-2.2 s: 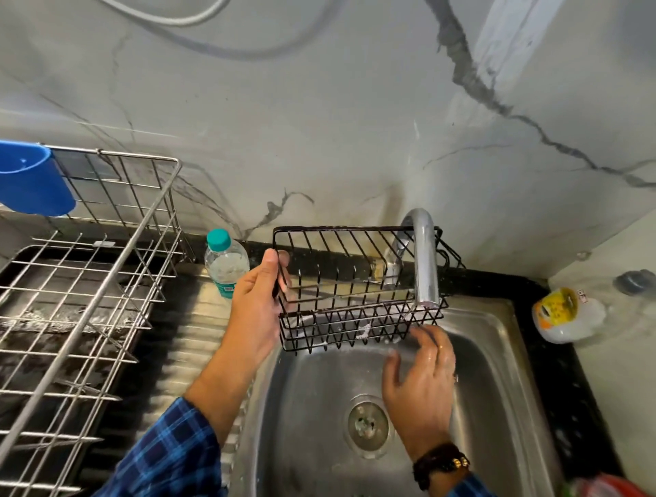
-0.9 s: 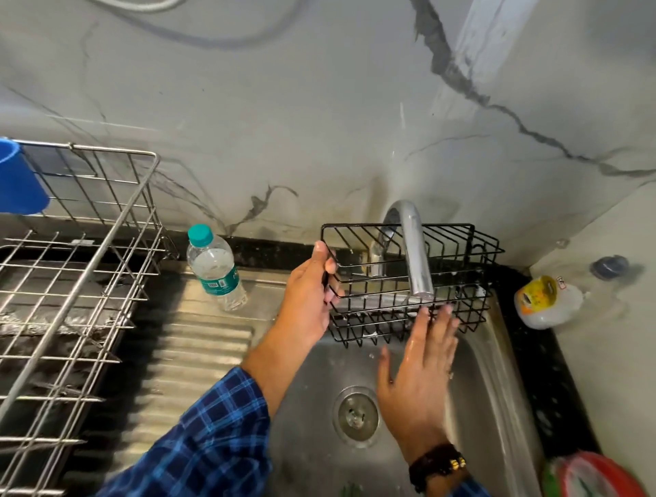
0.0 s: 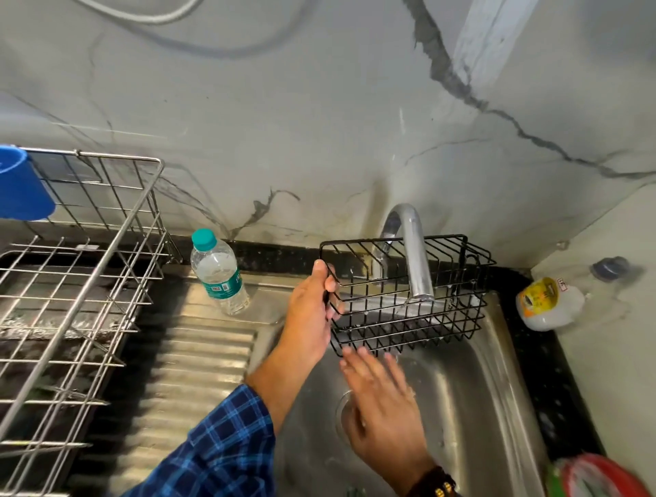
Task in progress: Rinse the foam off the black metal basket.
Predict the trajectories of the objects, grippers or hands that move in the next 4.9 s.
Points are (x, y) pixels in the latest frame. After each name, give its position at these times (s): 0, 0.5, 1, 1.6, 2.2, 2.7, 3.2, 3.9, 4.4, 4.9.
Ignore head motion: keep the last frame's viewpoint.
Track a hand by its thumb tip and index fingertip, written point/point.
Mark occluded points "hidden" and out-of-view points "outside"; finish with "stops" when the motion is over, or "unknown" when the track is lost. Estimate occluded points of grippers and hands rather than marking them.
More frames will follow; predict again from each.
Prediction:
black wire basket: (404, 293) (422, 325) (413, 296) (403, 336) (392, 358) (372, 333) (381, 334) (384, 338) (393, 322) (387, 323)
left hand: (322, 261)/(337, 277) (344, 274)/(356, 303) (329, 258)/(344, 276) (381, 287)/(396, 298) (356, 284)/(343, 265) (363, 267)/(357, 303) (357, 252)/(360, 290) (344, 254)/(353, 300) (363, 249)/(362, 288) (353, 247)/(355, 286)
right hand: (355, 404)/(345, 358) (392, 364)/(395, 329) (366, 362)/(388, 316) (395, 290)/(392, 267) (444, 293)/(435, 321) (404, 307)/(432, 289) (415, 331)/(421, 292) (360, 358)/(384, 326) (369, 354)/(374, 319) (384, 344)/(391, 322)

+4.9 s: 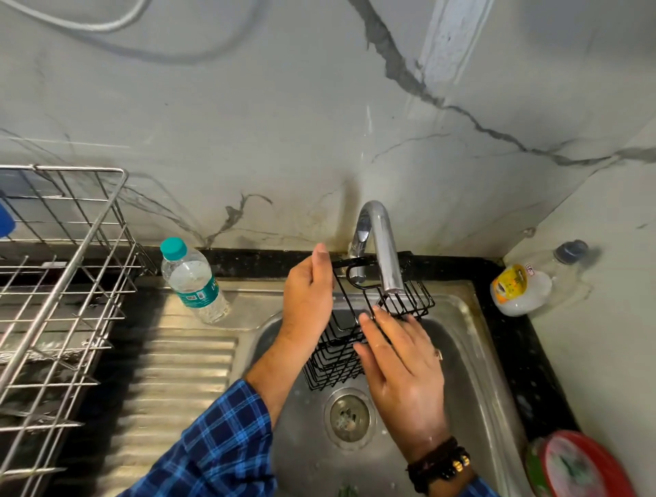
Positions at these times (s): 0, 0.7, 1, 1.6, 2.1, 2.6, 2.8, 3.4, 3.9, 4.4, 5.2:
black wire basket: (361, 318) (356, 364) (380, 333) (368, 339) (364, 326) (369, 332) (360, 337) (372, 338) (375, 332) (353, 340) (379, 304)
left hand: (323, 245)/(327, 284) (344, 285)/(348, 335) (340, 268)/(352, 310) (367, 295)/(344, 305) (323, 258)/(316, 300) (317, 263)/(314, 303) (310, 272)/(305, 311) (342, 286)/(326, 316) (348, 277)/(350, 312) (361, 283)/(344, 307) (363, 268)/(370, 301)
right hand: (360, 339)/(365, 317) (358, 308)/(352, 326) (406, 273)/(426, 309) (362, 290)/(364, 301) (407, 279)/(412, 304) (363, 287)/(360, 305) (369, 315)/(364, 291) (428, 289)/(410, 307) (410, 280)/(416, 318) (372, 304)/(371, 310) (337, 344)/(356, 307)

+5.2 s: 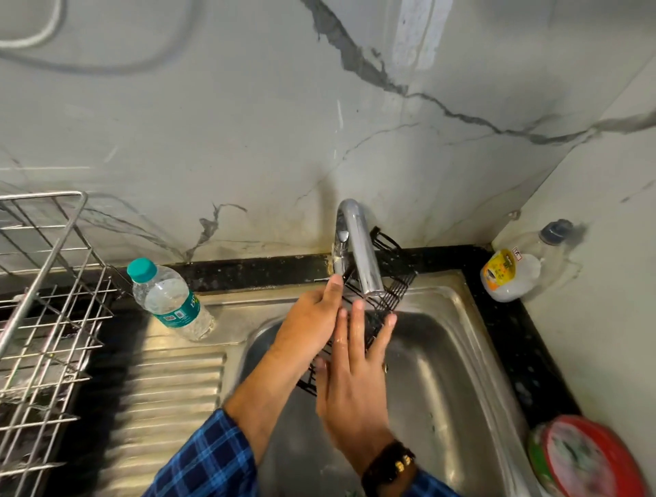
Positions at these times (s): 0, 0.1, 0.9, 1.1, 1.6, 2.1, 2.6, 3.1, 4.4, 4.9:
black wire basket: (364, 305) (361, 313) (372, 346) (381, 356) (371, 342) (372, 389) (362, 380) (374, 361) (373, 318) (369, 324)
left hand: (342, 270)/(355, 302) (345, 273)/(355, 311) (385, 376)/(385, 351) (311, 346)/(291, 310) (312, 387)/(312, 340) (314, 410)/(312, 365) (302, 416)/(316, 413) (313, 406)/(324, 397) (300, 321)/(297, 268) (302, 329)/(296, 303)
right hand: (325, 351)/(343, 310) (343, 349)/(362, 305) (399, 352)/(422, 351) (423, 341)/(427, 346) (376, 322)/(399, 280) (373, 334)/(359, 336) (367, 299)/(374, 288) (325, 373)/(354, 312) (356, 345)/(348, 331) (331, 374)/(335, 334)

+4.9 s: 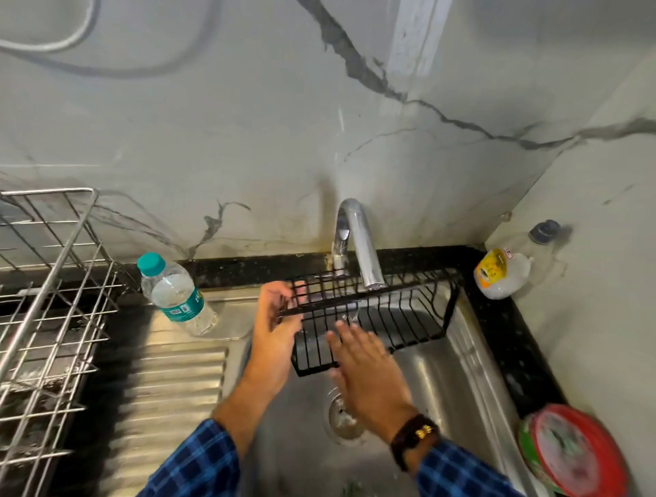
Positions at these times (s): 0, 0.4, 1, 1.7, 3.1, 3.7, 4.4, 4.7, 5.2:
black wire basket: (369, 318) (373, 318) (417, 357) (421, 368) (350, 343) (369, 401) (334, 358) stops
left hand: (305, 323)/(299, 298) (301, 321)/(293, 295) (356, 286)/(352, 267) (340, 349)/(348, 330) (305, 389)/(310, 361) (326, 425)/(340, 432) (237, 356)/(258, 350) (277, 329)/(269, 328) (287, 310)/(298, 339)
right hand: (331, 367)/(334, 330) (438, 324)/(450, 310) (485, 395)/(491, 384) (479, 422)/(486, 387) (399, 293)/(394, 317) (383, 325)/(382, 335) (390, 313)/(399, 326) (379, 318)/(399, 312) (370, 303)/(379, 294)

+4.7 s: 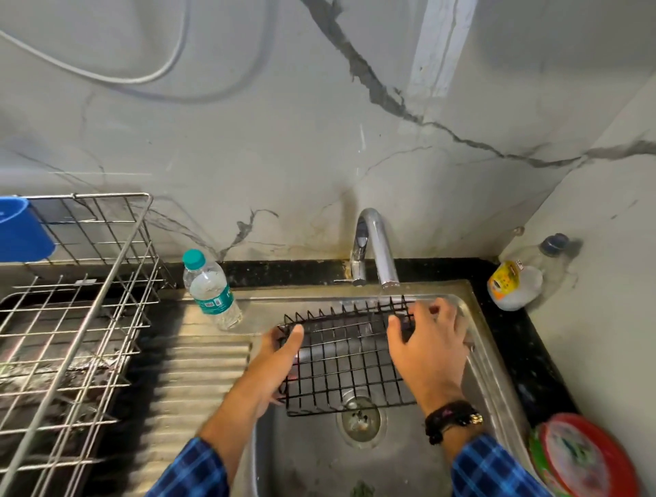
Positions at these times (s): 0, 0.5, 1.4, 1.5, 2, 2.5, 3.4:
black wire basket: (348, 357) (348, 349) (359, 332) (352, 331) (367, 307) (365, 341) (404, 445)
left hand: (300, 323)/(291, 324) (311, 302)/(318, 331) (293, 288)/(316, 317) (285, 290)/(306, 316) (285, 314)/(310, 320) (286, 316)/(307, 325) (320, 293)/(321, 283)
right hand: (393, 318)/(412, 314) (385, 302)/(393, 296) (361, 293)/(358, 289) (397, 291)/(391, 289) (409, 333)/(415, 319) (443, 292)/(423, 305) outside/(475, 412)

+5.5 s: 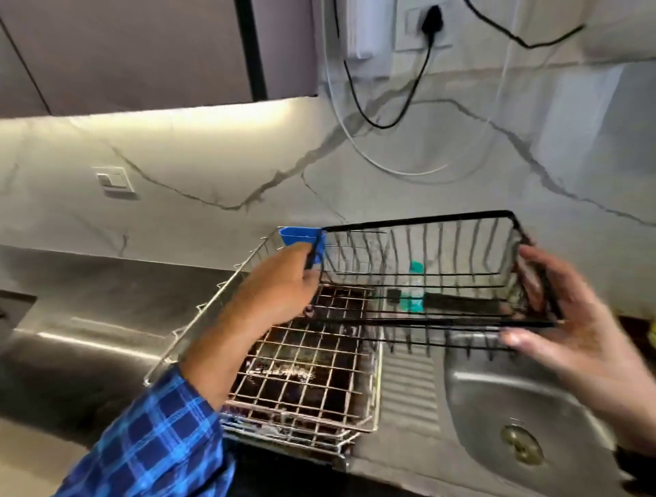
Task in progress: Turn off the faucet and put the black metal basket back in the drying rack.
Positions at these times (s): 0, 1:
black wire basket: (425, 282) (287, 342)
left hand: (317, 269)/(321, 258) (233, 327)/(238, 326)
right hand: (492, 332)/(526, 251) (328, 351)/(340, 344)

